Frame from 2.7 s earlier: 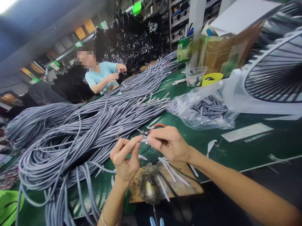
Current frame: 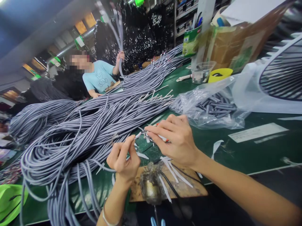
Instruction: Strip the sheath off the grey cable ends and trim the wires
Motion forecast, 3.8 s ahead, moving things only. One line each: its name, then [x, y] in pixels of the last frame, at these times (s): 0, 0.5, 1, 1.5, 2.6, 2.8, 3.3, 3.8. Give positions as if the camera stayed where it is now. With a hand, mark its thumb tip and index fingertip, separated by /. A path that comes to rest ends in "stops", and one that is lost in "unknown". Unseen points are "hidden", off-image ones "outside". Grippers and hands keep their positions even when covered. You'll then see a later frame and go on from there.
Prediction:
grey cable with exposed wires: [137, 136] [138, 137] [138, 137] [140, 137] [145, 145] [143, 144] [137, 138] [153, 149]
left hand: [131, 140]/[134, 135] [132, 140]/[135, 136] [132, 141]/[134, 137] [134, 139]/[137, 136] [144, 148]/[149, 142] [138, 146]/[144, 145] [136, 140]/[140, 139] [153, 148]/[155, 149]
right hand: [149, 130]/[146, 129] [149, 130]/[146, 129] [148, 130]/[146, 130] [150, 129]/[151, 134] [151, 134]/[157, 141] [150, 137]/[155, 144] [151, 131]/[153, 138] [152, 128]/[158, 136]

